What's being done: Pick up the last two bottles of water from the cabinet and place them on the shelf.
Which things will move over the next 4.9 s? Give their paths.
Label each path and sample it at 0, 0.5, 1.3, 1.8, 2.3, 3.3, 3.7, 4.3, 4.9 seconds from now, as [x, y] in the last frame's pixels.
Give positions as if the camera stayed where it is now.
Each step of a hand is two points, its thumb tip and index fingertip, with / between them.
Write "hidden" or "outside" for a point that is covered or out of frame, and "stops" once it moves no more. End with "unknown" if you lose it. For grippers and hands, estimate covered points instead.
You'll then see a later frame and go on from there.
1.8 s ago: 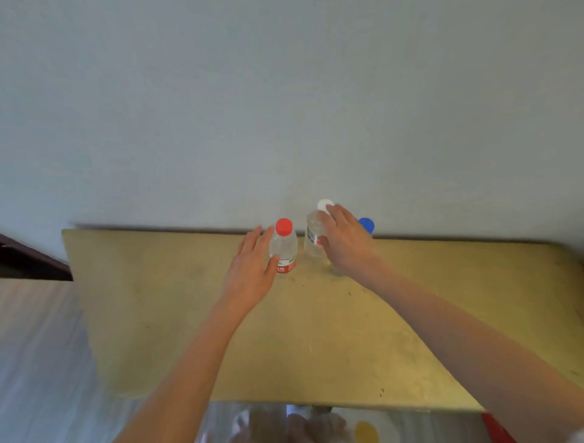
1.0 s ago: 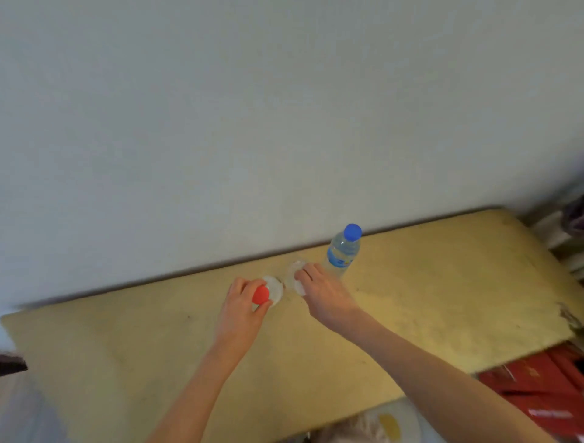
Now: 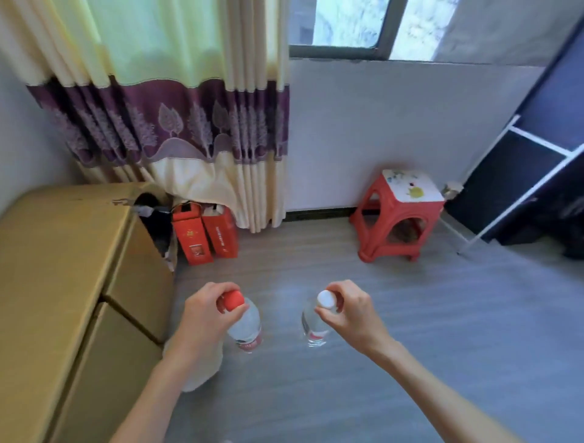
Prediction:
red-capped water bottle: [243, 323] [489, 301] outside outside outside outside outside outside outside
white-capped water bottle: [318, 322] [564, 345] outside outside outside outside outside outside outside
left hand: [246, 311]/[239, 294] [501, 292]/[503, 280] outside outside outside outside outside outside outside
right hand: [320, 311]/[326, 297] [583, 335]/outside outside outside outside outside outside outside outside

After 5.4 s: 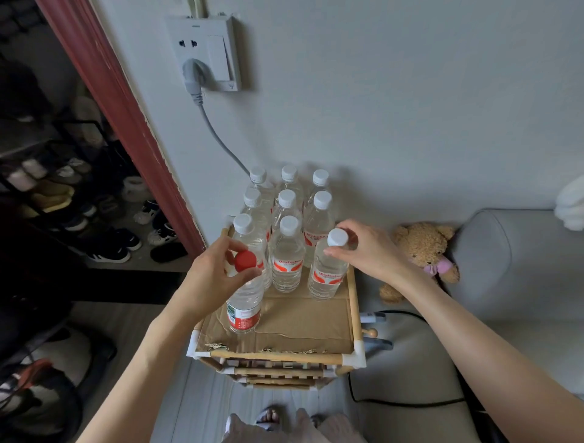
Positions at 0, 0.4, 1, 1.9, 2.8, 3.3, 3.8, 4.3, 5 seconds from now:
red-capped water bottle: [245, 297] [238, 295] [238, 287] [229, 293] [230, 287] [243, 280] [248, 283] stops
white-capped water bottle: [328, 266] [324, 260] [322, 256] [321, 256] [326, 257] [325, 257] [326, 257] [327, 258] [322, 252]
left hand: [261, 270]/[248, 250] [252, 266]/[241, 245] [236, 268]/[248, 241] [247, 258]/[231, 239] [255, 304]/[219, 266] [268, 299]/[231, 266] [269, 307]/[241, 298] [266, 311]/[240, 300] [226, 378]/[196, 352]
right hand: [324, 249]/[334, 231] [324, 239]/[328, 222] [322, 236]/[324, 218] [320, 239]/[326, 221] [307, 280]/[321, 265] [307, 280]/[320, 265] [309, 284]/[322, 271] [310, 284]/[321, 271] [293, 352]/[290, 309]

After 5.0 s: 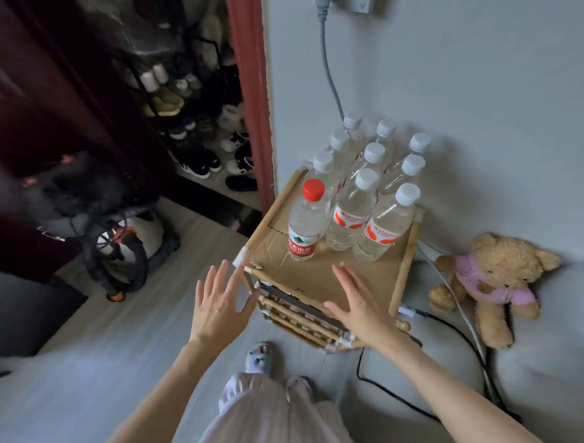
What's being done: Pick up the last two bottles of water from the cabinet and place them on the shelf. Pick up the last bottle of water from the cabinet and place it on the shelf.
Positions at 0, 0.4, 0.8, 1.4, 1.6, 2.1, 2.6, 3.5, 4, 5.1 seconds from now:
left hand: [258, 294]/[241, 262] outside/[33, 438] outside unknown
right hand: [322, 300]/[334, 262] [132, 413]/[124, 352] outside unknown

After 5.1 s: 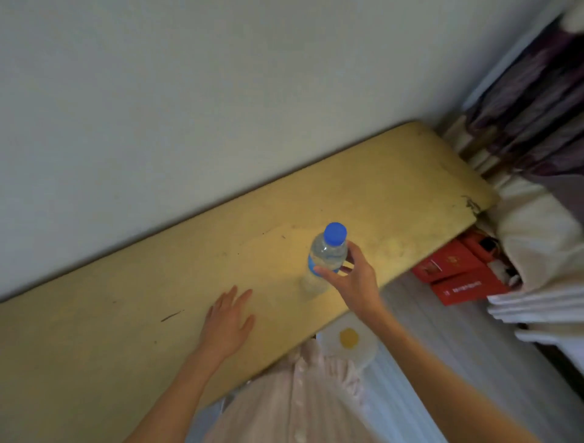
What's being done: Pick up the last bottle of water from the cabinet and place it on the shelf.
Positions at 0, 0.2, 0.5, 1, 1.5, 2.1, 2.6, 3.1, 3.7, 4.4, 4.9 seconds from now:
blue-capped water bottle: [326, 258] [384, 328] outside outside hidden hidden hidden hidden hidden hidden hidden
left hand: [254, 311]/[247, 284] [298, 350]/[295, 318] outside outside unknown
right hand: [313, 268]/[331, 241] [370, 338]/[399, 321] outside outside unknown

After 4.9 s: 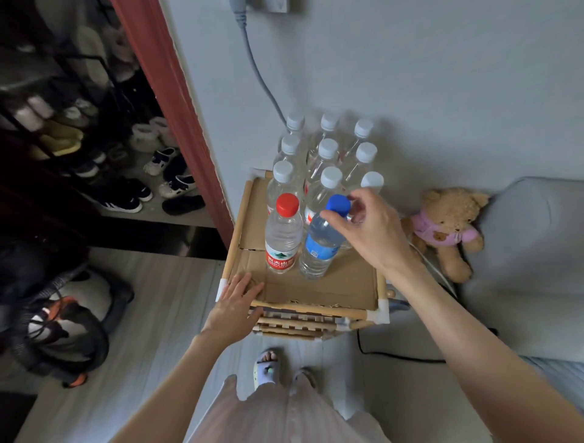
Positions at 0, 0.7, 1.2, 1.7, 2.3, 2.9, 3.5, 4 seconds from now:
left hand: [264, 302]/[261, 277] [261, 296]/[262, 282] [261, 299]/[261, 279] [259, 300]/[261, 279] [259, 301]/[261, 278] [262, 300]/[262, 282] [277, 265]/[262, 254] [278, 268]/[263, 256]
right hand: [321, 211]/[345, 202] [320, 216]/[331, 206] [306, 238]/[335, 222] [308, 258]/[339, 233] [305, 264]/[330, 240] [305, 271]/[322, 243] [306, 273]/[316, 248] [304, 270]/[316, 246]

